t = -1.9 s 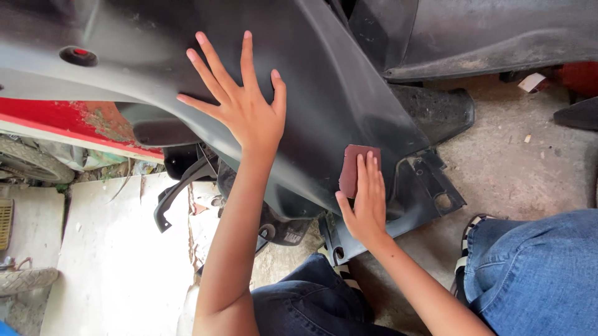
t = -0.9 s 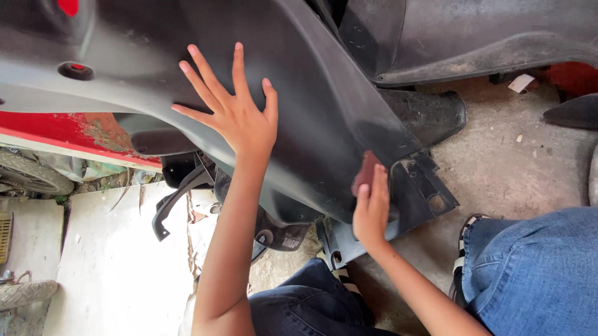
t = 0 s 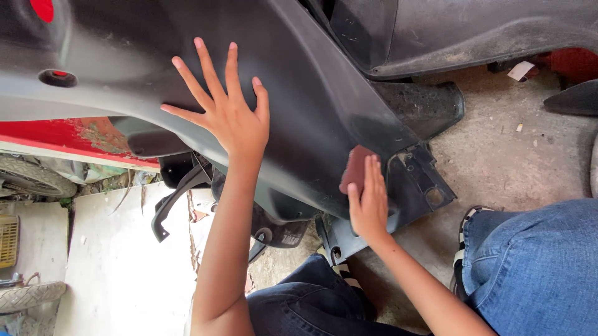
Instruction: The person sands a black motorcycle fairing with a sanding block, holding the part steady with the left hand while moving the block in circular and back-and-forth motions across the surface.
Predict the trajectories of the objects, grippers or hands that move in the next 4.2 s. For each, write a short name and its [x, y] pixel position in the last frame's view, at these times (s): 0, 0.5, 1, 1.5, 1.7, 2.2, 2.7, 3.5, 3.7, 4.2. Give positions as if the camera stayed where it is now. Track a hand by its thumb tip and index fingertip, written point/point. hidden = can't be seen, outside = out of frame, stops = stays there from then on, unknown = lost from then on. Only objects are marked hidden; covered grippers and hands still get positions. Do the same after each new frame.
reddish-brown sandpaper pad: [357, 170] [371, 165] [349, 169] [371, 167] [351, 173] [356, 173] [359, 170] [348, 171] [366, 166] [342, 175]
right hand: [352, 182]/[370, 157] [372, 175]/[383, 156] [346, 183]/[358, 156] [371, 175]/[383, 157] [347, 186]/[363, 159] [354, 186]/[370, 161] [361, 179]/[373, 159] [349, 184]/[363, 157] [367, 176]/[380, 159] [342, 188]/[354, 160]

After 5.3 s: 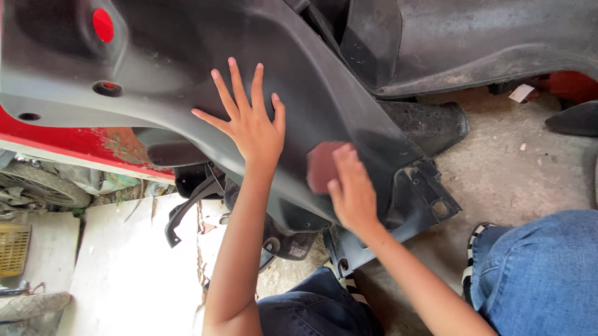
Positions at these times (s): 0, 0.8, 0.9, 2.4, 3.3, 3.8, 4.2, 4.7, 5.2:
reddish-brown sandpaper pad: [327, 167] [342, 161] [325, 177] [329, 172] [337, 168] [323, 181] [325, 176] [326, 174] [330, 163]
large black motorcycle fairing: [259, 90] [259, 86] [258, 88] [261, 84] [259, 84] [246, 86] [238, 112] [249, 114] [247, 104]
left hand: [271, 95]/[258, 63] [272, 94]/[258, 63] [270, 94]/[257, 63] [270, 93]/[259, 62] [273, 95]/[260, 64] [269, 102]/[244, 72] [253, 132]/[217, 116] [255, 148]/[204, 134] [279, 152]/[212, 149]
right hand: [331, 180]/[339, 150] [352, 171]/[353, 146] [333, 192]/[329, 167] [322, 188]/[327, 154] [331, 175]/[348, 144] [314, 201]/[318, 164] [320, 189]/[331, 150] [319, 186]/[332, 148] [327, 178]/[334, 136]

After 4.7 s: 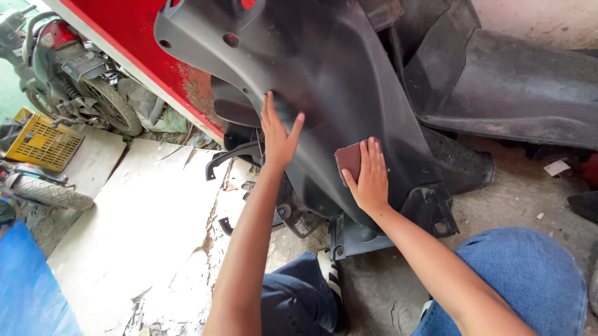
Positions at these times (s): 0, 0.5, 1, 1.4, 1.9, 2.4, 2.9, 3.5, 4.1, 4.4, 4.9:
reddish-brown sandpaper pad: [353, 162] [360, 154] [364, 159] [374, 151] [355, 164] [360, 167] [369, 159] [374, 157] [358, 171] [362, 167] [374, 158]
left hand: [305, 118]/[270, 92] [321, 131]/[268, 109] [313, 128]/[270, 117] [311, 137]/[275, 122] [294, 135]/[267, 124] [294, 137]/[267, 127] stops
right hand: [343, 170]/[366, 141] [353, 165]/[372, 133] [362, 167]/[375, 140] [374, 156]/[387, 132] [349, 183]/[365, 151] [364, 178]/[368, 151] [360, 170]/[378, 146] [371, 158]/[392, 136] [354, 179]/[368, 152] [358, 175]/[375, 147] [371, 161]/[390, 137]

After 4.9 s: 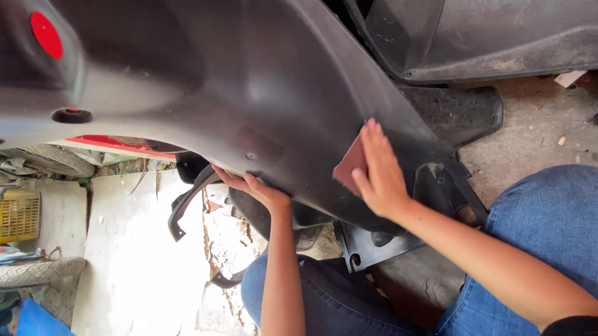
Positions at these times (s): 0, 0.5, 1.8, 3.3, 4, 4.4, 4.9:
reddish-brown sandpaper pad: [355, 163] [336, 185] [338, 166] [324, 171] [323, 166] [335, 138] [322, 173]
right hand: [353, 169]/[368, 128] [326, 209]/[335, 164] [334, 181]/[349, 134] [324, 187]/[328, 142] [322, 186]/[325, 137] [325, 156]/[346, 101] [313, 201]/[318, 148]

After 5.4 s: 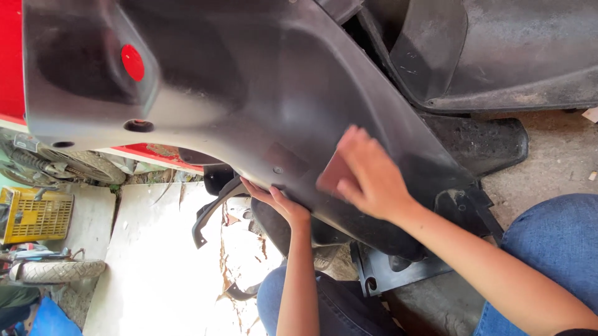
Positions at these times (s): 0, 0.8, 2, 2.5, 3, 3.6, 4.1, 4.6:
reddish-brown sandpaper pad: [339, 170] [350, 156] [345, 180] [357, 142] [339, 177] [351, 149] [343, 179] [346, 182]
large black motorcycle fairing: [275, 115] [278, 115] [277, 115] [278, 115] [274, 115] [279, 115] [282, 114] [290, 107]
left hand: [270, 188]/[241, 179] [272, 187]/[243, 177] [273, 186]/[245, 176] [274, 187]/[246, 177] [271, 186]/[244, 176] [274, 185]/[245, 175] [275, 185]/[246, 175] [280, 181]/[250, 171]
right hand: [341, 185]/[345, 141] [345, 168]/[367, 122] [347, 212]/[331, 187] [355, 169]/[356, 130] [338, 212]/[328, 176] [345, 181]/[352, 134] [341, 212]/[338, 171] [346, 209]/[338, 176]

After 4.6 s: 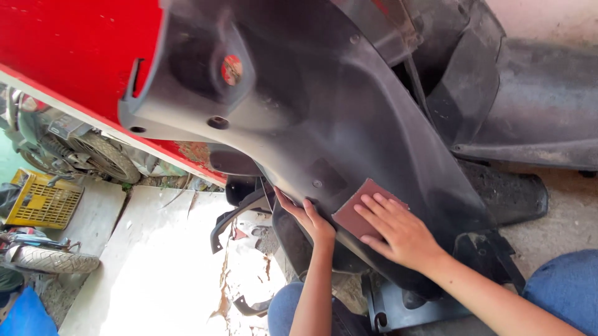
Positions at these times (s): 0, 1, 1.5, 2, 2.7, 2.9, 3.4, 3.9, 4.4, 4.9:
reddish-brown sandpaper pad: [366, 212] [366, 169] [374, 157] [361, 180] [375, 148] [348, 190] [354, 150] [362, 140] [352, 153] [334, 172]
right hand: [364, 238]/[360, 205] [368, 194]/[366, 158] [370, 177]/[375, 141] [361, 208]/[358, 178] [372, 165]/[375, 131] [355, 214]/[339, 193] [358, 172]/[351, 141] [360, 161]/[360, 126] [353, 180]/[349, 145] [336, 198]/[324, 172]

